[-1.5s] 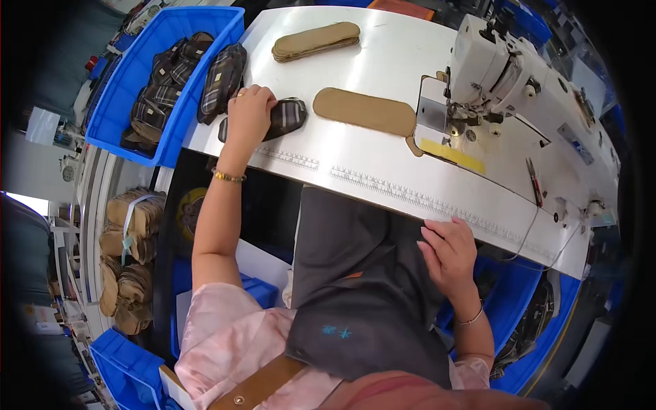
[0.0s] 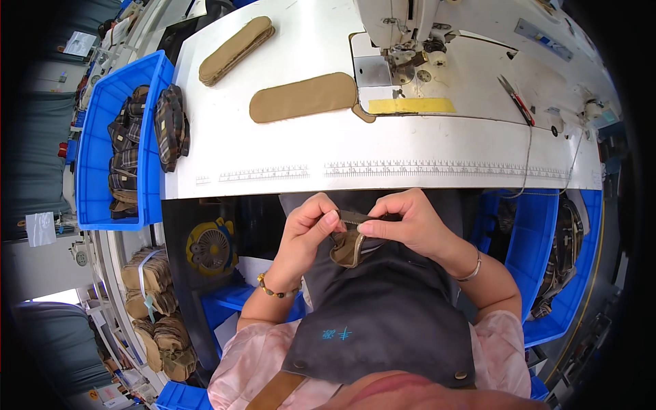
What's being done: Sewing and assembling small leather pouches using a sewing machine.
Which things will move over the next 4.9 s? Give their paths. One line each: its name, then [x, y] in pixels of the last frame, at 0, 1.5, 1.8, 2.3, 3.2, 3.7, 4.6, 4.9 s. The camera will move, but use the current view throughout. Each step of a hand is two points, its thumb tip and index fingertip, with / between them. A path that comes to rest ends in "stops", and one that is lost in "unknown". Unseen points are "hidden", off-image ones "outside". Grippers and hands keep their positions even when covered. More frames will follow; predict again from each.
dark plaid fabric pouch: [350, 238] [340, 108] [342, 108] [332, 112] [338, 112] [337, 111] [339, 118] [340, 119]
tan oval panel: [304, 97] [304, 97] [316, 101] [333, 106] hidden hidden [330, 104] [331, 104]
left hand: [334, 212]/[335, 224] [381, 80]/[377, 86] [382, 79]/[380, 84] [375, 85]/[372, 91] [377, 83]/[373, 86] stops
right hand: [362, 229]/[363, 230] [386, 157]/[376, 120] [383, 159]/[366, 123] [417, 95]/[423, 97] [401, 118]/[391, 107] [401, 113]/[405, 113] [402, 117]/[404, 115] [404, 120]/[395, 107]

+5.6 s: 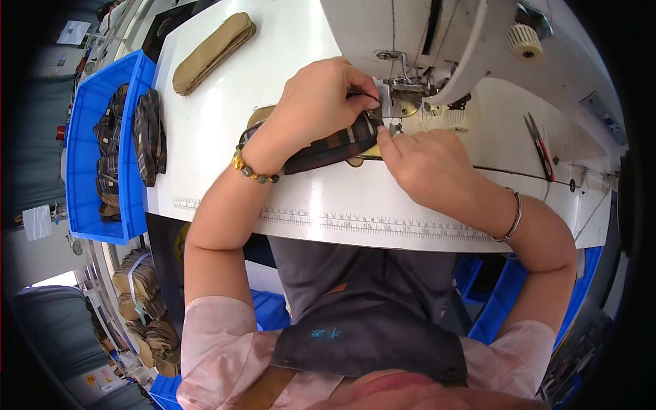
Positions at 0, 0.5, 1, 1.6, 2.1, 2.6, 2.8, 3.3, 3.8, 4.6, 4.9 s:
dark plaid fabric pouch: [322, 146] [324, 138] [333, 118] [337, 119] [321, 115] [317, 110] [318, 109] [318, 109] [319, 112] [328, 142] [335, 153]
tan oval panel: [313, 126] [316, 122] [324, 102] [326, 104] [322, 101] [321, 96] [321, 96] [321, 96] [321, 101] [322, 134] [323, 147]
left hand: [369, 102]/[368, 95] [371, 92]/[369, 86] [375, 72]/[385, 58] [367, 82]/[364, 65] [376, 118]/[392, 99] [365, 105]/[380, 97] [369, 103]/[380, 96] [371, 107]/[377, 95] [373, 106]/[378, 91] [370, 104]/[371, 89] [371, 104]/[368, 85]
right hand: [398, 159]/[385, 133] [400, 146]/[388, 122] [409, 132]/[407, 127] [416, 132]/[401, 110] [412, 126]/[410, 121] [416, 139]/[401, 119] [415, 142]/[399, 116] [416, 136]/[402, 113] [415, 129]/[400, 104] [409, 127]/[406, 120] [406, 149]/[396, 129]

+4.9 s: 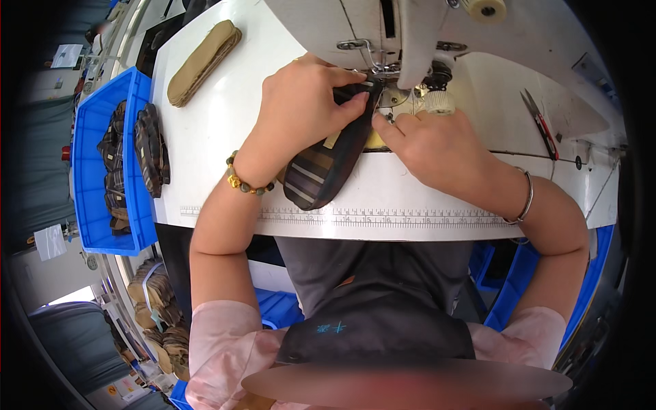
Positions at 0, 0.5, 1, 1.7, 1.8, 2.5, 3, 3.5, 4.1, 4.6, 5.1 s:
dark plaid fabric pouch: [330, 150] [332, 150] [341, 152] [353, 154] [348, 153] [337, 146] [345, 147] [349, 148] [355, 129] [351, 123] [356, 116]
tan oval panel: [317, 145] [318, 144] [325, 147] [333, 150] [330, 149] [347, 151] [350, 149] [353, 150] [350, 131] [351, 134] [355, 120]
left hand: [361, 97]/[356, 78] [361, 97]/[354, 77] [367, 98]/[356, 81] [369, 96]/[353, 81] [368, 96]/[354, 79] [366, 94]/[350, 74] [358, 117]/[372, 103] [366, 118]/[377, 99] [353, 185]/[371, 122] [341, 181]/[370, 131] [356, 173]/[380, 122]
right hand: [401, 138]/[389, 120] [399, 134]/[392, 122] [406, 120]/[393, 101] [401, 135]/[401, 131] [389, 158]/[393, 152] [385, 155]/[388, 147] [389, 168]/[387, 155] [390, 163]/[393, 152] [389, 183]/[390, 165] [399, 185]/[391, 164] [398, 170]/[397, 153]

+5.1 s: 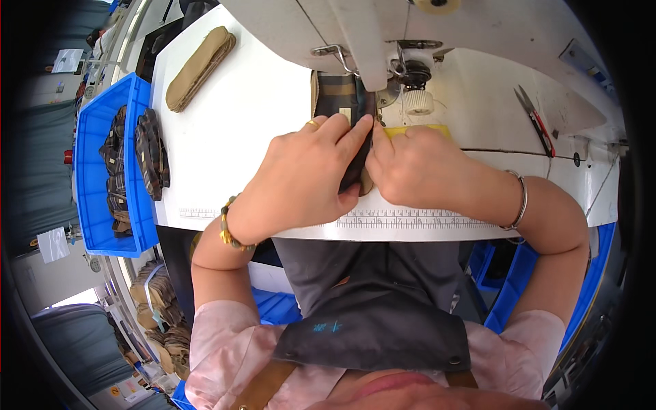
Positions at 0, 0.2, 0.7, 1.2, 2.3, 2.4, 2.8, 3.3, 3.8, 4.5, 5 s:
dark plaid fabric pouch: [345, 118] [341, 117] [344, 116] [344, 95] [344, 91] [343, 88] [340, 73] stops
tan oval panel: [344, 122] [339, 120] [341, 119] [340, 97] [340, 95] [340, 92] [342, 79] stops
left hand: [346, 175]/[368, 123] [341, 176]/[363, 132] [361, 158]/[371, 135] [364, 131]/[369, 113] [361, 146]/[372, 124] [362, 142]/[372, 120] [366, 116]/[371, 98] [374, 111]/[374, 103] [373, 110]/[376, 98] [371, 112]/[376, 99] [369, 116]/[373, 99]
right hand: [390, 170]/[387, 153] [388, 187]/[385, 163] [386, 198]/[385, 175] [385, 166]/[382, 146] [384, 174]/[387, 161] [385, 169]/[386, 156] [382, 180]/[388, 155] unknown

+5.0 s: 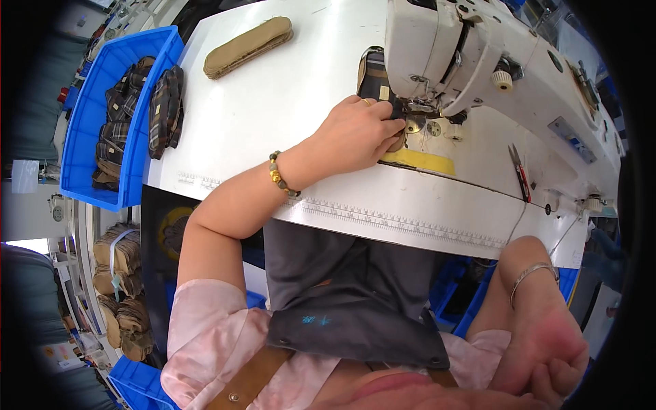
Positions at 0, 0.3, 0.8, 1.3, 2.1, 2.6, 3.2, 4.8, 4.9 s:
left hand: [392, 138]/[399, 126] [390, 143]/[400, 126] [388, 143]/[398, 126] [388, 142]/[398, 126] [388, 138]/[393, 117] [394, 130]/[400, 109] [384, 124]/[394, 112] [385, 137]/[392, 126] [383, 137]/[392, 127]

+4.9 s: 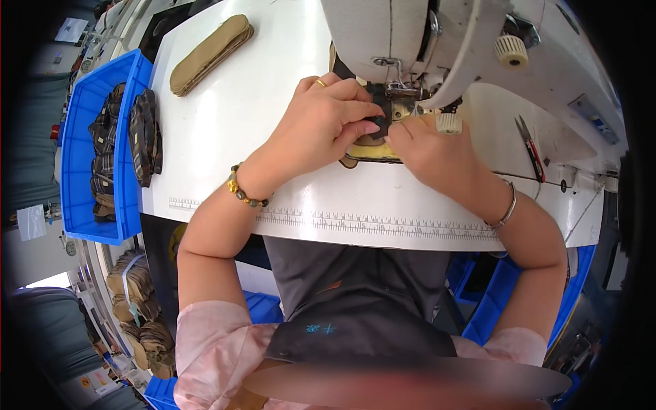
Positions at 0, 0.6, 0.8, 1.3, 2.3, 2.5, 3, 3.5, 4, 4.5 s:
left hand: [368, 128]/[376, 115] [356, 130]/[368, 118] [360, 132]/[374, 119] [359, 114]/[371, 104] [366, 115]/[372, 105] [367, 117]/[372, 106] [368, 117]/[373, 105] [368, 113]/[374, 102] [368, 116]/[375, 106] [368, 102]/[370, 93]
right hand: [400, 139]/[406, 140] [395, 171]/[385, 144] [394, 171]/[384, 146] [396, 153]/[396, 145] [399, 155]/[388, 130] [407, 144]/[400, 129] [406, 137]/[400, 126] [403, 156]/[397, 137] [397, 157]/[387, 132] [399, 143]/[383, 113]

